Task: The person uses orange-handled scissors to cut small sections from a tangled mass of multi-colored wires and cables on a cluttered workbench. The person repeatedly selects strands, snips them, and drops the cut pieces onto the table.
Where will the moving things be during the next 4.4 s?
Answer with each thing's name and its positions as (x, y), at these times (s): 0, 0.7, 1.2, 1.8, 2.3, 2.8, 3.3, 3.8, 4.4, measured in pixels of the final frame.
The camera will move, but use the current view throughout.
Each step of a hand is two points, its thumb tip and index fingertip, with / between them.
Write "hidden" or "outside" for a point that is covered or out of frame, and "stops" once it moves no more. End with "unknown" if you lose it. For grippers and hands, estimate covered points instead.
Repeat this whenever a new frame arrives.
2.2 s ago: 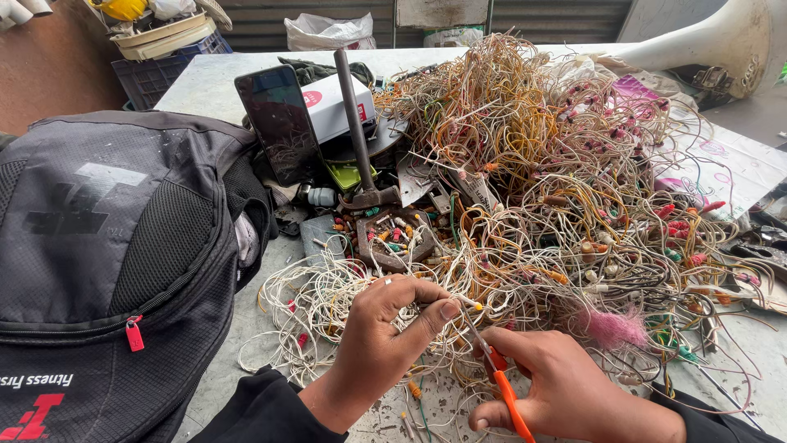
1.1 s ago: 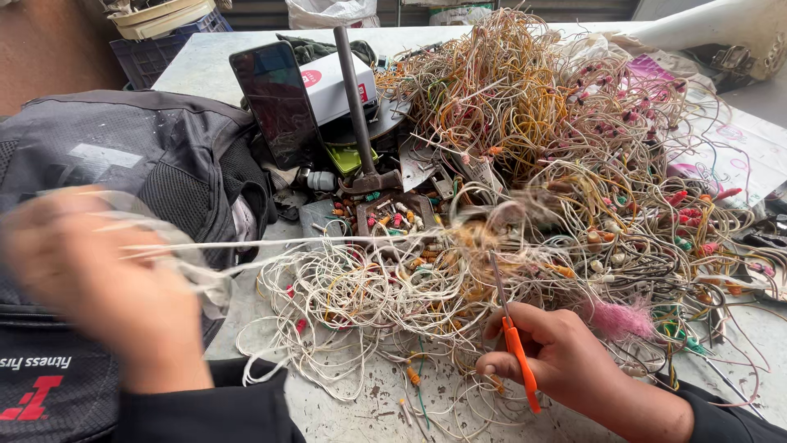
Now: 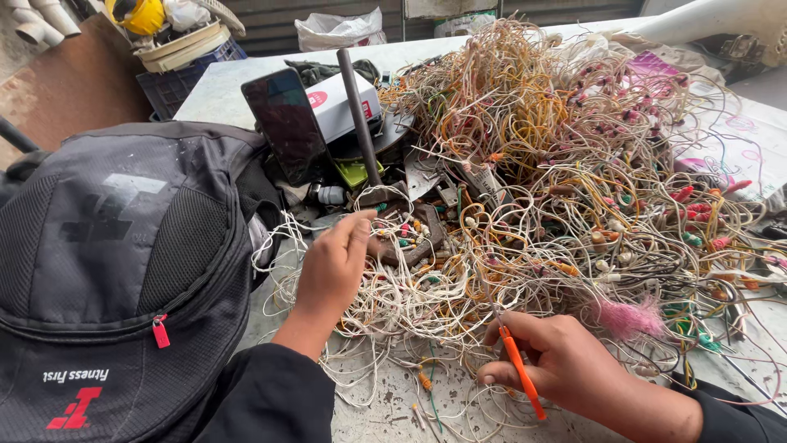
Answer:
orange-handled scissors: (512, 349) (515, 370) (507, 360) (502, 419) (515, 379) (505, 366) (504, 366) (507, 370) (517, 338)
bunch of white wire strands: (375, 277) (401, 267) (450, 279) (447, 291) (448, 296) (451, 295) (451, 294) (448, 293) (438, 285)
left hand: (366, 223)/(373, 214) (403, 247)/(400, 237) (430, 298)/(435, 285) (428, 293)/(431, 277) (440, 308)/(448, 295) (450, 327)/(448, 304) (454, 311)/(448, 302) (465, 325)/(459, 315) (432, 278)/(425, 247)
right hand: (483, 380)/(491, 342) (485, 406)/(489, 367) (501, 410)/(492, 388) outside/(539, 430) (556, 414)/(517, 422) (509, 412)/(499, 393) (503, 411)/(503, 398) (517, 413)/(500, 400) (503, 365)/(498, 366)

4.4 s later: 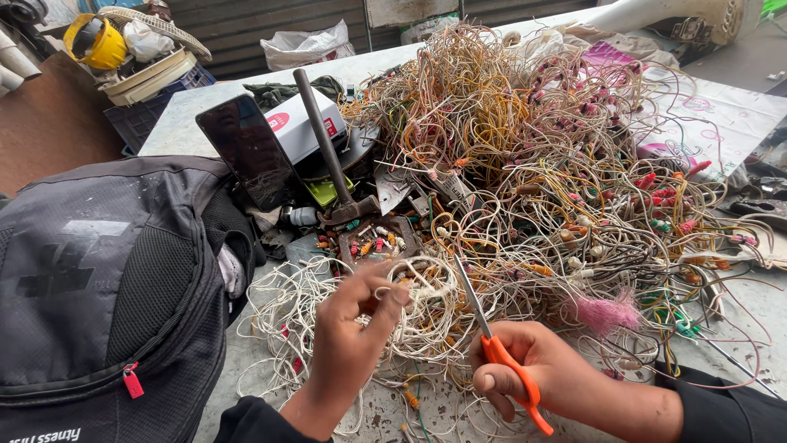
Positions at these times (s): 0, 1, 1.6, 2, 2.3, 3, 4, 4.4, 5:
orange-handled scissors: (494, 347) (499, 347) (499, 347) (499, 346) (501, 340) (502, 335) (484, 383) (495, 342) (535, 290)
bunch of white wire strands: (409, 302) (362, 287) (350, 285) (370, 309) (281, 277) (247, 280) (305, 290) (302, 284) (279, 308)
left hand: (403, 295)/(392, 265) (357, 274)/(320, 214) (338, 266)/(343, 261) (369, 324)/(372, 295) (258, 272)/(256, 248) (280, 280)/(193, 206) (326, 247)/(314, 213) (415, 257)/(416, 238) outside/(35, 256)
right hand: (481, 377)/(480, 377) (486, 377)/(482, 372) (488, 377)/(483, 372) (487, 381)/(487, 377) (489, 369)/(485, 364) (488, 359)/(480, 352) (464, 426)/(474, 398) (476, 376)/(475, 368) (515, 292)/(503, 301)

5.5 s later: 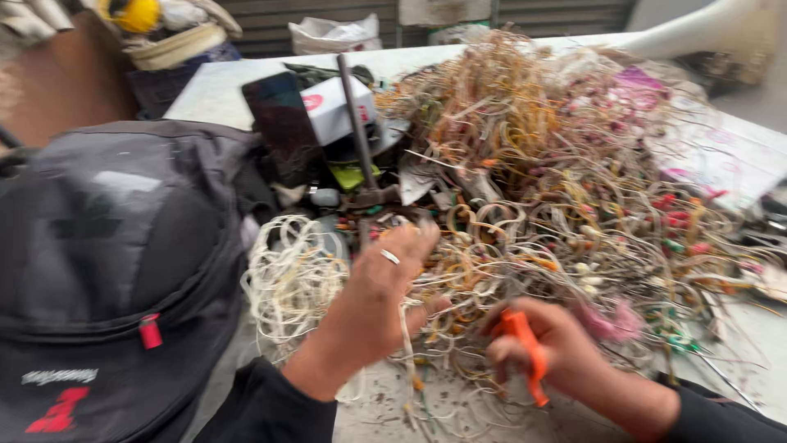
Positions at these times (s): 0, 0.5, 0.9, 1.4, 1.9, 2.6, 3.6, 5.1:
orange-handled scissors: (519, 330) (504, 307) (526, 295) (507, 305) (505, 293) (499, 307) (510, 295) (502, 301)
bunch of white wire strands: (293, 281) (280, 305) (277, 288) stops
tangle of white and yellow wires with small bulbs: (480, 277) (480, 277) (480, 277) (443, 279) (426, 276) (426, 288) (466, 276) (447, 265)
left hand: (434, 298)/(424, 233) (116, 229)/(139, 230) (252, 327)/(257, 232) (376, 277)/(392, 257) (301, 260)/(301, 232) (406, 327)/(401, 263) (466, 287)/(477, 260) (432, 232)/(432, 221)
right hand: (494, 345)/(485, 334) (487, 322)/(474, 320) (505, 303)/(487, 304) (483, 323)/(470, 288) (475, 312)/(490, 281) (473, 328)/(505, 311) (481, 314)/(497, 252) (475, 326)/(494, 288)

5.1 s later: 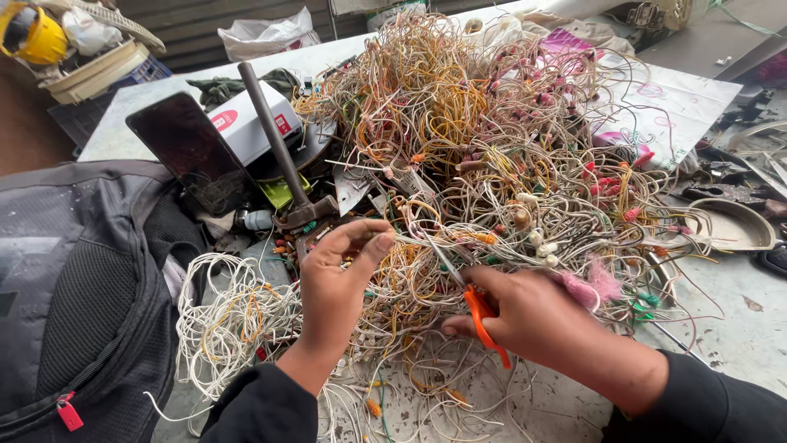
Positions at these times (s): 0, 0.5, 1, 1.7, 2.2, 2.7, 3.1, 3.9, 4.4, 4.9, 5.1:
orange-handled scissors: (473, 302) (470, 341) (460, 332) (463, 334) (488, 292) (539, 235) (549, 217) (486, 321) (540, 266) (534, 261) (523, 266)
tangle of white and yellow wires with small bulbs: (412, 271) (414, 277) (416, 287) (419, 283) (411, 278) (443, 269) (393, 251) (420, 272) (419, 274) (372, 306) (398, 299)
left hand: (387, 241)/(388, 228) (380, 256)/(379, 238) (411, 283)/(411, 269) (430, 297)/(428, 282) (372, 251)/(376, 234) (400, 282)/(415, 248) (306, 240)/(304, 228) (391, 276)/(416, 283) (351, 298)/(361, 251) (326, 318)/(346, 294) (371, 322)/(377, 320)
right hand: (447, 332)/(465, 288) (440, 388)/(454, 297) (450, 354)/(437, 343) (442, 366)/(456, 350) (462, 315)/(465, 310) (507, 249)/(505, 238) (508, 240)/(516, 199) (448, 344)/(445, 287) (492, 273)/(508, 242) (489, 276)/(502, 237) (481, 290)/(490, 246)

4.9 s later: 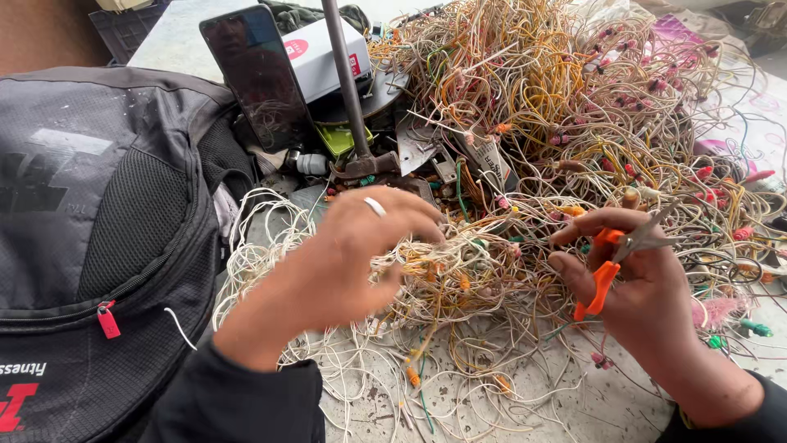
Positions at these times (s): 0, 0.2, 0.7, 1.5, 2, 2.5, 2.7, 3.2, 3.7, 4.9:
orange-handled scissors: (615, 256) (605, 258) (579, 269) (531, 347) (534, 360) (522, 343) (529, 342) (528, 360) (523, 352) (543, 326)
tangle of white and yellow wires with small bulbs: (455, 268) (476, 267) (471, 254) (484, 264) (494, 264) (510, 265) (514, 264) (508, 275) (503, 272) (489, 262)
left hand: (400, 273)/(430, 250) (443, 285)/(450, 285) (416, 254)/(436, 248) (456, 240)/(459, 223) (472, 284)/(474, 273) (503, 308)/(497, 296) (499, 311)/(501, 292) (491, 322)/(492, 303) (489, 319)/(488, 299) (482, 286)/(477, 263)
right hand: (558, 263)/(583, 225) (550, 276)/(569, 232) (530, 288)/(542, 239) (559, 414)/(499, 375) (597, 417)/(505, 404) (513, 407)/(508, 355) (518, 410)/(511, 349) (510, 418)/(496, 341) (522, 402)/(504, 367) (512, 371)/(514, 337)

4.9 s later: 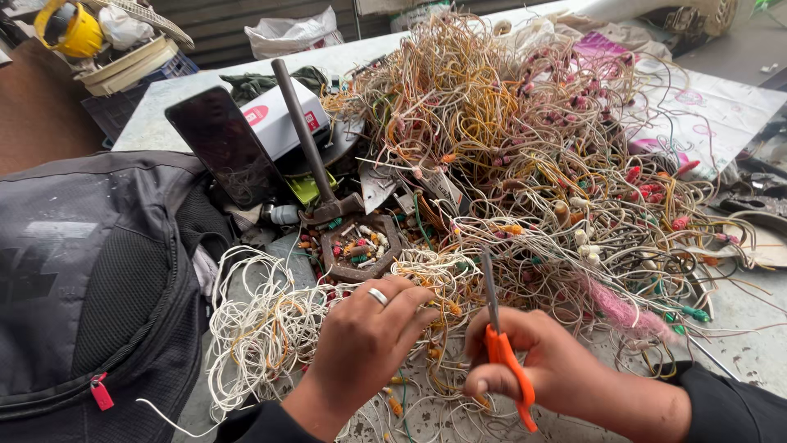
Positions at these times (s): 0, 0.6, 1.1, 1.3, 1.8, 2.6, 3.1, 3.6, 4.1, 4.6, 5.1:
orange-handled scissors: (498, 342) (478, 392) (480, 380) (484, 383) (489, 382) (494, 362) (502, 347) (502, 328) (489, 342) (485, 349) (483, 340)
tangle of white and yellow wires with small bulbs: (437, 289) (432, 286) (447, 303) (446, 306) (447, 304) (452, 304) (454, 290) (439, 292) (439, 295) (438, 300) (427, 303)
left hand: (433, 313)/(425, 292) (389, 296)/(388, 283) (420, 323)/(422, 310) (417, 324)/(421, 314) (406, 315)/(413, 308) (431, 327)/(429, 321) (466, 321)/(465, 289) (428, 317)/(430, 293) (436, 319)/(426, 301) (419, 307)/(421, 286) (395, 292)/(392, 278)
right hand: (470, 392)/(475, 356) (485, 436)/(469, 424) (512, 421)/(476, 432) (523, 425)/(483, 435) (530, 423)/(489, 436) (500, 409)/(496, 405) (488, 393)/(491, 382) (480, 360)/(452, 294) (467, 381)/(442, 301) (462, 387)/(437, 295) (456, 379)/(443, 289)

